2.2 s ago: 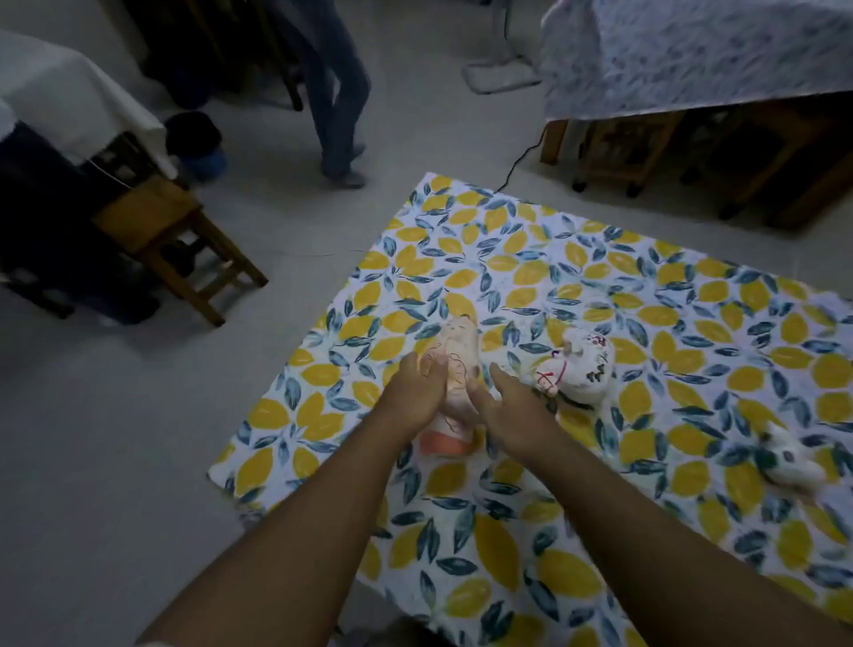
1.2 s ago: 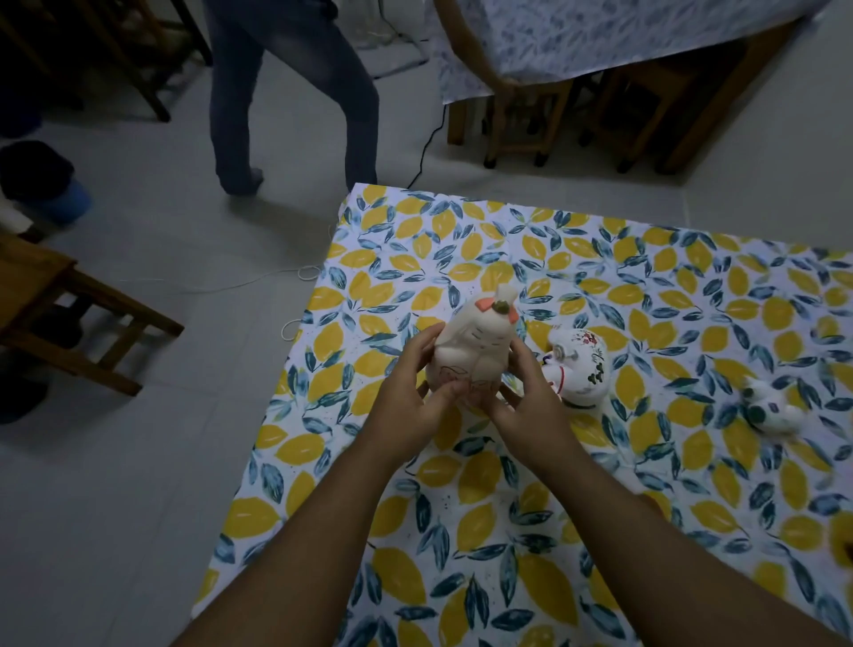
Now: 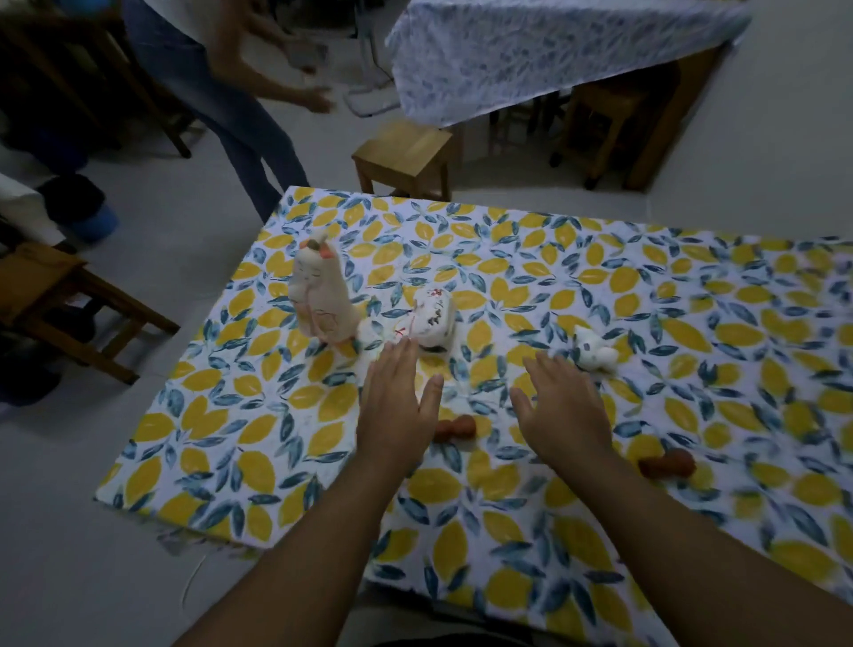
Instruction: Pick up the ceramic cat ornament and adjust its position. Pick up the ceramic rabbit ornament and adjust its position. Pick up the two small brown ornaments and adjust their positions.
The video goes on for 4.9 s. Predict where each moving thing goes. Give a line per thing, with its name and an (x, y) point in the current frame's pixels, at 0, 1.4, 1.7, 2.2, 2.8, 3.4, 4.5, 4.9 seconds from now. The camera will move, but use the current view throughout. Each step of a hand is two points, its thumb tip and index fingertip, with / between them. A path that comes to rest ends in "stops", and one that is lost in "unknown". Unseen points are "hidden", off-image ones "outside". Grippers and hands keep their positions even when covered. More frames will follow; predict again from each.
round white painted ceramic ornament with purple bow: (426, 320) (445, 316) (438, 319) (433, 328) stops
small white ceramic animal figurine: (594, 351) (509, 337) (502, 343) stops
small brown gourd-shaped ornament: (454, 428) (454, 428) (454, 428) (485, 433) (522, 439) (576, 360) stops
small brown gourd-shaped ornament: (668, 464) (668, 464) (668, 464) (668, 464) (674, 460) (640, 372) (632, 372) (631, 374)
left hand: (439, 373)/(412, 337) (452, 333)/(447, 293) (443, 340)/(443, 299) (484, 384)/(472, 338) (539, 458)/(531, 430) (586, 366)/(587, 345) (588, 361)/(577, 333) (501, 364)/(476, 327)
right hand: (513, 386)/(530, 355) (500, 342)/(512, 314) (493, 348)/(506, 319) (534, 378)/(565, 352) (642, 457)/(675, 442) (634, 380)/(633, 355) (629, 377)/(637, 346) (530, 373)/(539, 332)

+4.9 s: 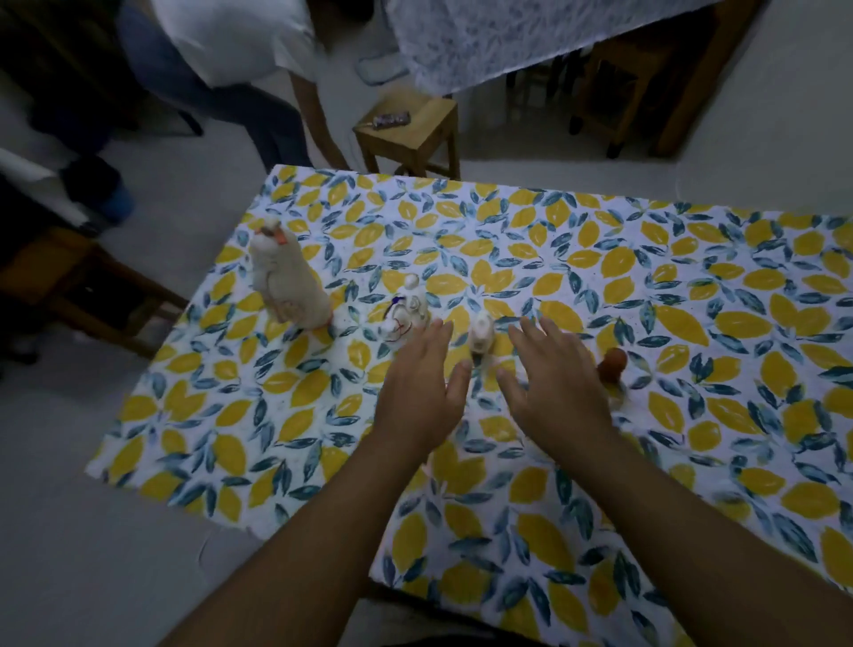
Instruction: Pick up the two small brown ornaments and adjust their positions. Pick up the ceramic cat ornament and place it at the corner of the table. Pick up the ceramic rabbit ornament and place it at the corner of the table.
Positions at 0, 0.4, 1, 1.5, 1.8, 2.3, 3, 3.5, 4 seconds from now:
tall cream ceramic cat ornament: (289, 279) (289, 279) (290, 273) (429, 206) (727, 251) outside outside outside outside
left hand: (460, 357)/(439, 317) (287, 303)/(259, 271) (271, 287)/(259, 241) (377, 215)/(382, 165) (704, 212)/(730, 190) outside outside (775, 245)/(762, 230) (460, 295)/(438, 259)
right hand: (493, 367)/(508, 323) (333, 325)/(358, 279) (261, 301)/(285, 249) (386, 253)/(443, 190) (694, 281)/(793, 237) outside outside (798, 282)/(847, 266) (483, 322)/(498, 280)

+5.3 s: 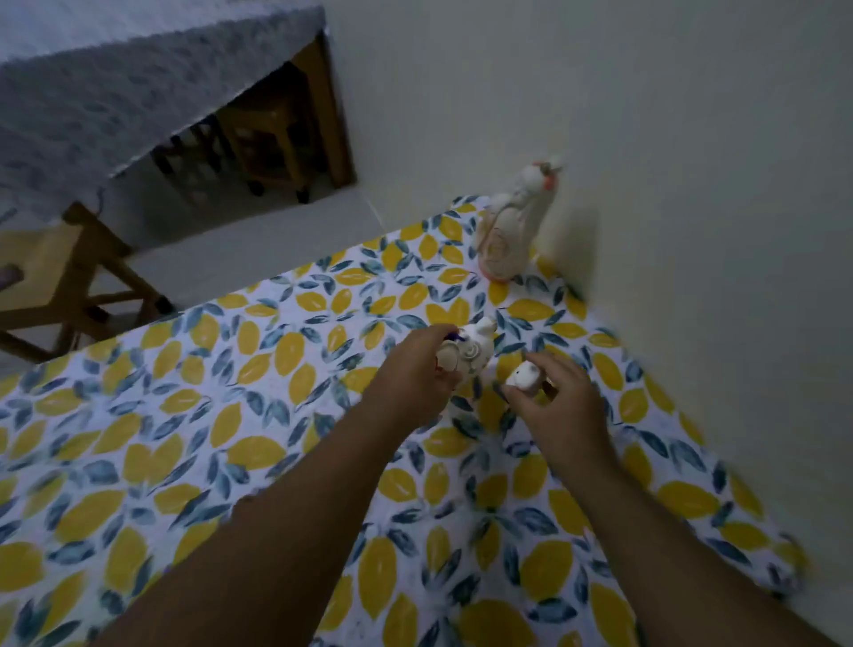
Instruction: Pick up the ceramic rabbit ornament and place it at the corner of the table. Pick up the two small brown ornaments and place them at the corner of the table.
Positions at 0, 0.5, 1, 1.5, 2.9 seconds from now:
round white painted ceramic ornament with purple bow: (467, 348) (541, 312) (536, 311) stops
small white ceramic animal figurine: (525, 379) (574, 366) (570, 385) stops
left hand: (459, 370)/(457, 329) (534, 333)/(535, 298) (536, 332)/(514, 283) (328, 434)/(304, 393) (620, 452)/(624, 418)
right hand: (506, 388)/(527, 356) (560, 370)/(578, 346) (548, 390)/(574, 362) (379, 457)/(375, 406) (644, 482)/(666, 460)

